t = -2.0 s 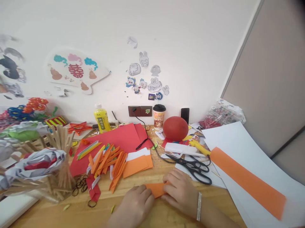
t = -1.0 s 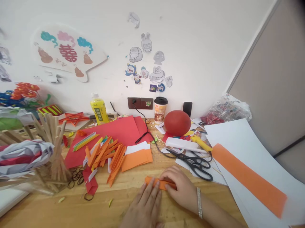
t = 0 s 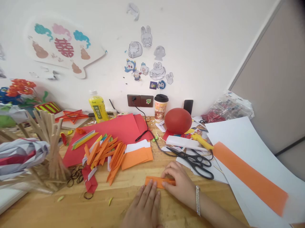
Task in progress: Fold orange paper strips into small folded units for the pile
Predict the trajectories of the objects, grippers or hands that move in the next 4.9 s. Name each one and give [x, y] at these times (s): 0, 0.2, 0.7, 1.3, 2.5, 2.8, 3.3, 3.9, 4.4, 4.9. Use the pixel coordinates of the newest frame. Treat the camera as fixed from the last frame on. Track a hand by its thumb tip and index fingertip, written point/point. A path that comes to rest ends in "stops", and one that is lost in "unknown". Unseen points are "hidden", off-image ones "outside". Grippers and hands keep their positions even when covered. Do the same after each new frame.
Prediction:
small orange paper strip: [160, 182] [160, 182] [160, 182] [159, 181] [154, 183] [155, 190] [154, 195] [155, 185] stops
left hand: [160, 219]/[160, 193] [156, 219]/[160, 194] [153, 221]/[161, 194] [155, 221]/[162, 191] [155, 189]/[159, 183] [157, 194]/[159, 185] [158, 203]/[156, 193] [153, 195]/[157, 202] [156, 197]/[156, 203] [155, 191]/[154, 196]
right hand: [166, 183]/[163, 181] [165, 181]/[162, 181] [164, 180]/[162, 180] [162, 182]/[163, 180] [158, 193]/[159, 184] [159, 196]/[158, 188] [160, 198]/[159, 190] [164, 193]/[159, 200] [160, 202]/[161, 202] [158, 197]/[162, 194]

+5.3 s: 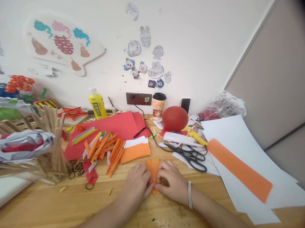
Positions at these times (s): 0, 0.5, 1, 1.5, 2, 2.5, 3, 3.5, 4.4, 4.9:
small orange paper strip: [153, 175] [154, 176] [153, 175] [156, 170] [152, 168] [153, 175] [153, 173] stops
left hand: [151, 182]/[150, 185] [151, 181]/[148, 184] [151, 183]/[148, 184] [151, 179]/[153, 178] [152, 185]/[151, 171] [151, 191]/[154, 184] [149, 181]/[150, 185] [149, 175]/[148, 181] [149, 175]/[149, 178] [149, 175]/[149, 178]
right hand: [156, 187]/[159, 185] [153, 200]/[157, 182] [158, 182]/[158, 178] [154, 184]/[158, 176] [157, 189]/[152, 183] [162, 177]/[155, 182] [157, 181]/[157, 183] [157, 178]/[159, 178] [155, 183]/[157, 175] [162, 169]/[161, 169]

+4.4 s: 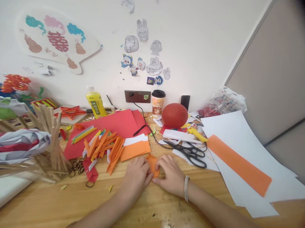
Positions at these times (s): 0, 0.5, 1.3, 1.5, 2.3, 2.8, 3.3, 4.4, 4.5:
small orange paper strip: [153, 167] [153, 168] [157, 168] [157, 171] [155, 165] stops
left hand: [149, 172]/[149, 175] [149, 172]/[149, 174] [145, 171]/[150, 170] [147, 175]/[151, 176] [148, 172]/[148, 175] [147, 166]/[146, 171] [145, 167]/[144, 170] [144, 168]/[145, 172] [144, 167]/[144, 172]
right hand: [155, 179]/[157, 171] [162, 166]/[161, 166] [165, 172]/[163, 166] [162, 179]/[164, 169] [163, 166]/[164, 169] stops

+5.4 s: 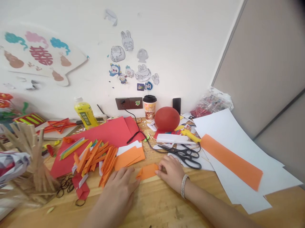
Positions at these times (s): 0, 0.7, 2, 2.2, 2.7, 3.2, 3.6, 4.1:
small orange paper strip: [150, 171] [144, 188] [147, 175] stops
left hand: [130, 187]/[141, 182] [142, 183]/[142, 167] [137, 175]/[138, 181] [137, 175]/[137, 181] [136, 175]/[137, 179] [150, 195]/[151, 181] [149, 200]/[145, 184] [141, 188]/[147, 178]
right hand: [157, 171]/[161, 172] [154, 179]/[147, 179] [154, 174]/[156, 176] [153, 180]/[156, 177] [154, 174]/[157, 175] [154, 174]/[157, 175] [156, 172]/[156, 168] [152, 172]/[149, 174]

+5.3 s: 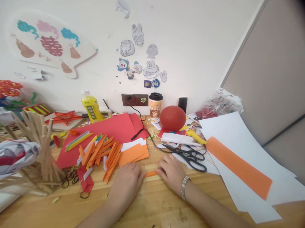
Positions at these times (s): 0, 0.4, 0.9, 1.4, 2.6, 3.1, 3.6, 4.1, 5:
small orange paper strip: [151, 174] [148, 172] [152, 172] [140, 174] [138, 176] hidden hidden hidden hidden
small orange paper strip: [132, 154] [132, 154] [132, 154] [132, 154] [132, 154] [132, 154] [132, 153] [130, 152] [154, 185]
left hand: [142, 171]/[139, 178] [155, 189]/[157, 175] [144, 201]/[146, 176] [134, 207]/[137, 180] [125, 182]/[129, 180] [110, 154]/[108, 151] [120, 161]/[123, 165] [128, 163]/[127, 167] [157, 213]/[157, 199]
right hand: [157, 169]/[160, 171] [158, 168]/[161, 169] [164, 166]/[164, 167] [162, 170]/[162, 168] [155, 179]/[149, 176] [158, 175]/[152, 169] [158, 175]/[153, 172] [159, 171]/[154, 165] [160, 182]/[157, 183]

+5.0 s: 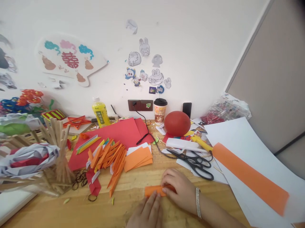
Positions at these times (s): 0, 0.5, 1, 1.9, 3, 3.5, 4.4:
left hand: [162, 221]/[162, 206] [163, 225]/[162, 203] outside/[158, 197] outside/[157, 197] [155, 192]/[156, 196] [151, 202]/[157, 200] [154, 196]/[153, 202]
right hand: [165, 189]/[163, 190] [165, 187]/[161, 188] [165, 187]/[159, 184] [164, 193]/[164, 171] [166, 187]/[157, 193] [162, 194]/[163, 199] [159, 199]/[161, 195]

